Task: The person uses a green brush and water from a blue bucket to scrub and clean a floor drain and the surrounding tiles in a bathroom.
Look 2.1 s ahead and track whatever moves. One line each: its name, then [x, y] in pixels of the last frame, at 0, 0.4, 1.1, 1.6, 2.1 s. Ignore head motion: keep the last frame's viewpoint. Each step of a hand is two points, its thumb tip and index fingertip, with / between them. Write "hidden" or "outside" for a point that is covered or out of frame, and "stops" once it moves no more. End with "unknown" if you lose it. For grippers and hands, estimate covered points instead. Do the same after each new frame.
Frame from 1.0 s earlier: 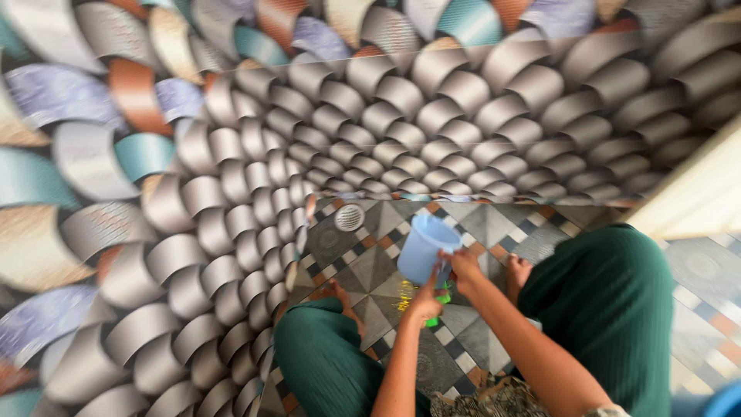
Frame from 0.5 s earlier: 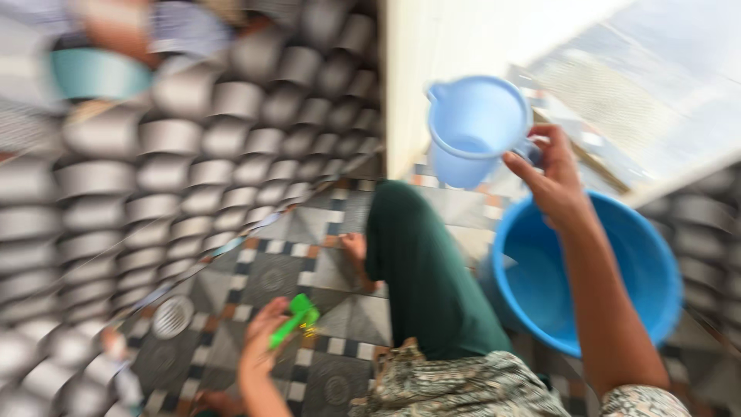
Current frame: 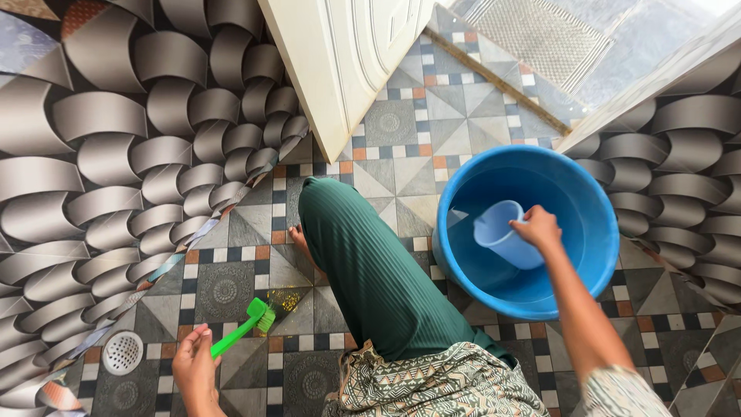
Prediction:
light blue plastic mug: [507, 233] [510, 243] [470, 256] [529, 232] [314, 182]
green scrub brush: [243, 328] [248, 319] [235, 316] [236, 317] [213, 338]
left hand: [207, 331]/[206, 328] [208, 330]/[211, 327] [199, 329]/[200, 323] [213, 306]/[210, 304] [204, 306]/[203, 303]
right hand: [509, 223]/[528, 219] [495, 249]/[514, 234] [469, 246]/[474, 249] [500, 227]/[497, 222] [345, 187]/[341, 164]

